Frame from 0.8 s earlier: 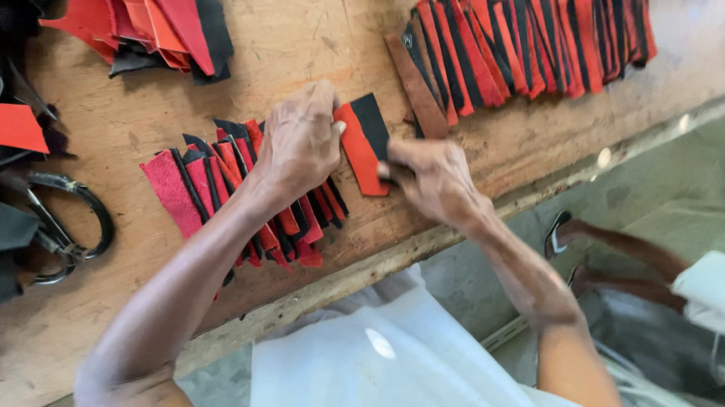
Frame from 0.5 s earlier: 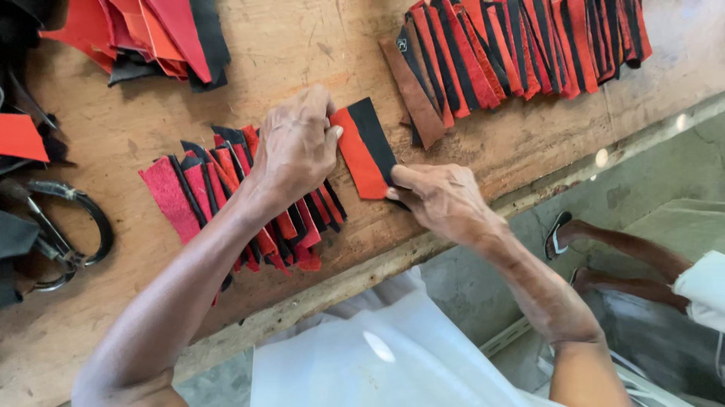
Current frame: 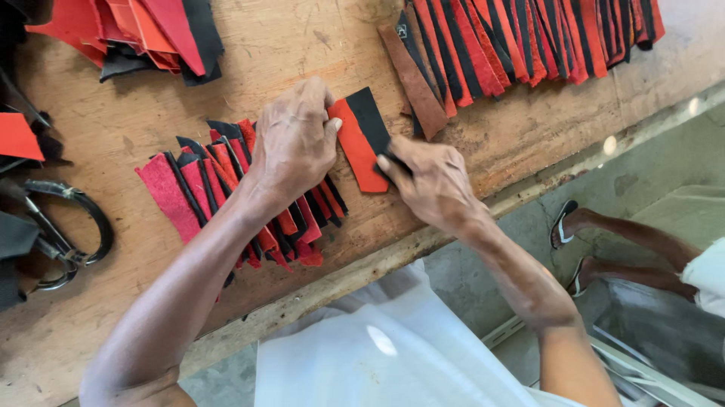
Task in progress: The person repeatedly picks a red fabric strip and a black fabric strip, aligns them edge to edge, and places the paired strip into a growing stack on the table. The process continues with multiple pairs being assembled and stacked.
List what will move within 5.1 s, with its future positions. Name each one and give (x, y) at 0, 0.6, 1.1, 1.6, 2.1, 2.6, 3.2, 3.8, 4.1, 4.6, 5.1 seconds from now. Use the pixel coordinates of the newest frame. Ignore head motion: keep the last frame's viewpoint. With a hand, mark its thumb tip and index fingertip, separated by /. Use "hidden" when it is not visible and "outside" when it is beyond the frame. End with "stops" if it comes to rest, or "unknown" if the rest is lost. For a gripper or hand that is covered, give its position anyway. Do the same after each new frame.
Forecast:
joined red and black strip pair: (362, 138) (362, 137) (361, 143) (363, 147) (377, 81) outside outside stops
black leather scrap pad: (393, 167) (398, 171) (388, 162) (401, 167) (445, 160) stops
tapered red strip: hidden hidden hidden hidden hidden hidden hidden hidden (321, 179) (316, 166) (401, 41)
narrow black strip: hidden hidden hidden hidden hidden hidden hidden hidden hidden (338, 184) (412, 77)
bunch of red and black strips: (244, 198) (244, 198) (244, 198) (244, 198) (244, 198) (244, 198) (244, 198) (244, 198) (271, 213) (259, 223) (254, 229)
left hand: (337, 121)/(324, 107) (336, 119)/(325, 106) (336, 120)/(323, 108) (333, 119)/(327, 107) (305, 158)/(307, 112) (229, 157)/(217, 136) (300, 159)/(281, 116) (318, 172)/(289, 121) (307, 181)/(290, 139) (307, 185)/(284, 164) (255, 159)/(256, 156)
right hand: (384, 166)/(402, 171) (378, 169)/(390, 164) (371, 157)/(386, 156) (386, 172)/(407, 154) (373, 76)/(390, 42) (176, 7)/outside (322, 158)/(294, 110) (317, 168)/(294, 121) (304, 151)/(301, 139) (312, 127)/(308, 122) outside

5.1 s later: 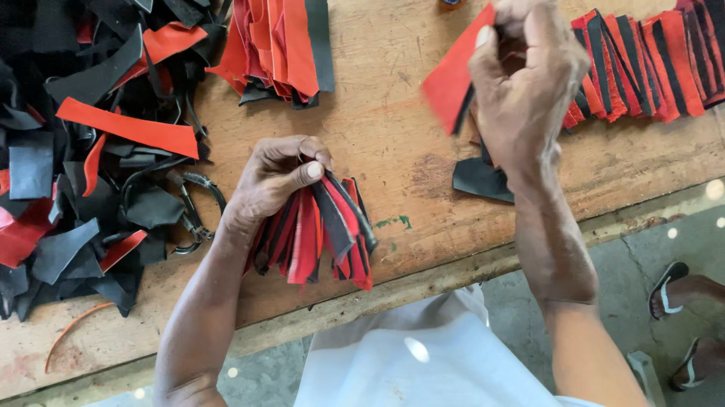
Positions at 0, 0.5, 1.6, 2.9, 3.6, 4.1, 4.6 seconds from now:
tapered red strip: (453, 77) (399, 104) (398, 97) (370, 63) (377, 73) (374, 76) (371, 89)
narrow black strip: (464, 107) (427, 104) (419, 106) (446, 108) (426, 75) (419, 79) (423, 83)
bunch of red and black strips: (317, 226) (329, 223) stops
left hand: (324, 170)/(327, 169) (365, 183)/(359, 170) (379, 168)/(360, 151) (371, 35)/(375, 24) (382, 92)/(382, 50) (381, 85)/(384, 60) (379, 78)/(381, 43)
right hand: (490, 35)/(486, 32) (393, 167)/(378, 146) (369, 173)/(357, 140) (462, 128)/(477, 114) (419, 105)/(423, 66) (411, 108)/(416, 67) (419, 91)/(420, 70)

